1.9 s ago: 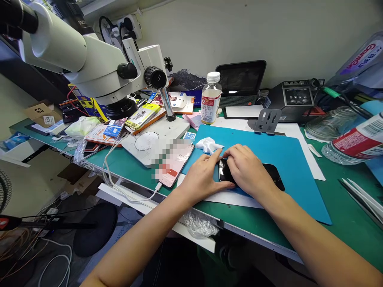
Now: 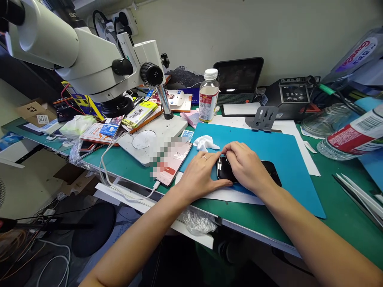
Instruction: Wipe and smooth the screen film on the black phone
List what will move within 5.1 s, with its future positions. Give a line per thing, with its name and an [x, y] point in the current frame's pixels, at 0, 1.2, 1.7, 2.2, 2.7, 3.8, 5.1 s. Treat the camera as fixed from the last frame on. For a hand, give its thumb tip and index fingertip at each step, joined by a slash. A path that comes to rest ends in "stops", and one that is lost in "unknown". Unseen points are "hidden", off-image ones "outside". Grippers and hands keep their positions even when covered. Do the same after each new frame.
clear screen protector film with black border: [248, 170] [251, 168] [263, 144] [262, 147] [260, 146] [263, 149] [260, 147]
white wiping cloth: [205, 143] [205, 143] [205, 143] [211, 143] [228, 170] [254, 176] [267, 166]
left hand: [232, 183]/[227, 152] [230, 176]/[225, 151] [228, 181]/[229, 158] [212, 141]/[211, 144] [241, 200]/[233, 169] [294, 232]/[270, 181] [290, 189]/[276, 169]
right hand: [229, 149]/[224, 156] [262, 180]/[254, 153] [268, 156]/[275, 133] [267, 154]/[271, 135] [265, 152]/[271, 136] [276, 147]/[272, 137] [285, 139]/[270, 139]

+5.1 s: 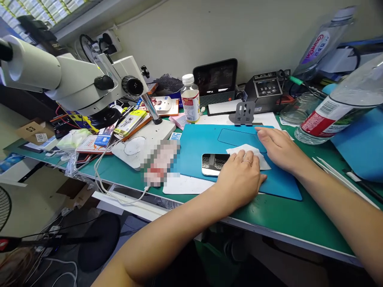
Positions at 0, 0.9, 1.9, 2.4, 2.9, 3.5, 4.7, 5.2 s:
white wiping cloth: [249, 157] [233, 161] [233, 165] [214, 165] [248, 159] [213, 161] [248, 169] [221, 158]
left hand: [267, 175]/[255, 159] [266, 196]/[240, 160] [262, 198]/[241, 164] [234, 191]/[219, 163] [293, 195]/[256, 156] [230, 189]/[222, 161] [298, 212]/[258, 167] [251, 186]/[227, 156]
right hand: [258, 129]/[250, 131] [259, 131]/[250, 131] [262, 131]/[249, 135] [260, 129]/[251, 138] [263, 129]/[249, 133] [264, 131]/[251, 132] [269, 127]/[261, 123] [267, 128]/[257, 124]

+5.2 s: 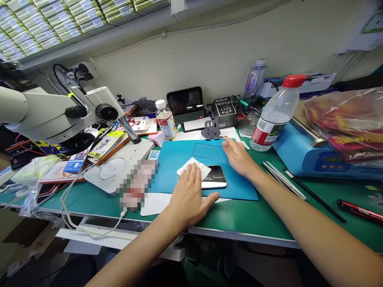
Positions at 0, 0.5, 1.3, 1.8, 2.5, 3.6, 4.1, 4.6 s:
white wiping cloth: [194, 170] [199, 184] [213, 177] [217, 176] [188, 176] [212, 165] [221, 176] [181, 180]
left hand: [219, 193]/[200, 168] [221, 214]/[205, 181] [242, 211]/[220, 175] [254, 209]/[226, 173] [206, 205]/[191, 174] [241, 189]/[216, 162] [254, 212]/[226, 175] [198, 210]/[184, 178]
right hand: [225, 141]/[221, 137] [226, 141]/[221, 139] [225, 141]/[218, 140] [228, 140]/[219, 142] [229, 140]/[220, 142] [228, 138]/[220, 142] [229, 140]/[219, 146] [229, 141]/[219, 146]

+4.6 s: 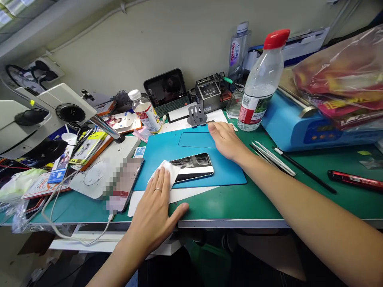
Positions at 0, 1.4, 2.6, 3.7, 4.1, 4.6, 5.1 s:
white wiping cloth: [166, 173] [168, 170] [185, 166] [203, 159] [170, 172] [190, 170] [204, 157]
left hand: [185, 201]/[170, 170] [204, 200]/[174, 167] [211, 194]/[193, 163] [231, 186]/[210, 154] [177, 193]/[174, 168] [212, 206]/[196, 168] [243, 186]/[213, 153]
right hand: [210, 124]/[205, 131] [211, 119]/[207, 120] [216, 120]/[205, 131] [217, 118]/[205, 124] [213, 123]/[207, 120] [209, 122]/[206, 132] [211, 120]/[206, 124]

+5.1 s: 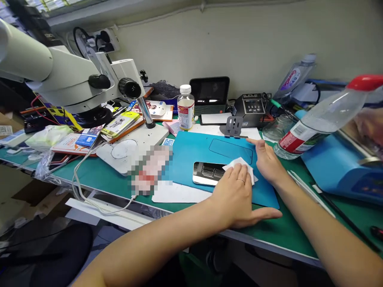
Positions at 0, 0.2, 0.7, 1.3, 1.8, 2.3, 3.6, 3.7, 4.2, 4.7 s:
white wiping cloth: [241, 171] [233, 176] [231, 169] [200, 173] [240, 185] [201, 173] [240, 179] [234, 182] [202, 139] [204, 149]
left hand: [286, 214]/[249, 170] [268, 220]/[237, 173] [274, 203]/[237, 168] [216, 198]/[204, 169] [276, 233]/[248, 186] [218, 198]/[206, 171] [269, 214]/[249, 178] [250, 208]/[239, 178] [196, 140]/[197, 140] [218, 157]/[215, 156]
right hand: [263, 138]/[244, 139] [264, 138]/[244, 139] [263, 140]/[243, 140] [262, 141]/[242, 148] [265, 141]/[244, 148] [260, 140]/[242, 148] [235, 159]/[240, 141] [236, 159]/[238, 142] [239, 160]/[241, 141] [237, 159]/[240, 137]

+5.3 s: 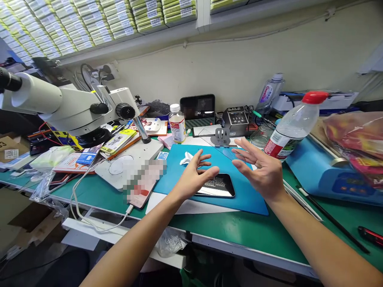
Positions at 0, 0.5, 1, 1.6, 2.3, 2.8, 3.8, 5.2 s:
clear screen protector film with black border: [232, 159] [211, 157] [210, 166] [201, 159] [210, 161] [208, 161] [206, 167] [216, 166]
left hand: [218, 165]/[204, 147] [218, 170]/[211, 149] [208, 171]/[203, 150] [185, 173]/[173, 136] [196, 158]/[201, 154] [185, 149]/[196, 165] [195, 178]/[192, 149] [211, 182]/[217, 162]
right hand: [232, 162]/[239, 137] [223, 183]/[224, 145] [218, 189]/[217, 151] [219, 174]/[221, 144] [235, 151]/[221, 155] [218, 174]/[225, 140] [217, 178]/[211, 156] [233, 150]/[214, 171]

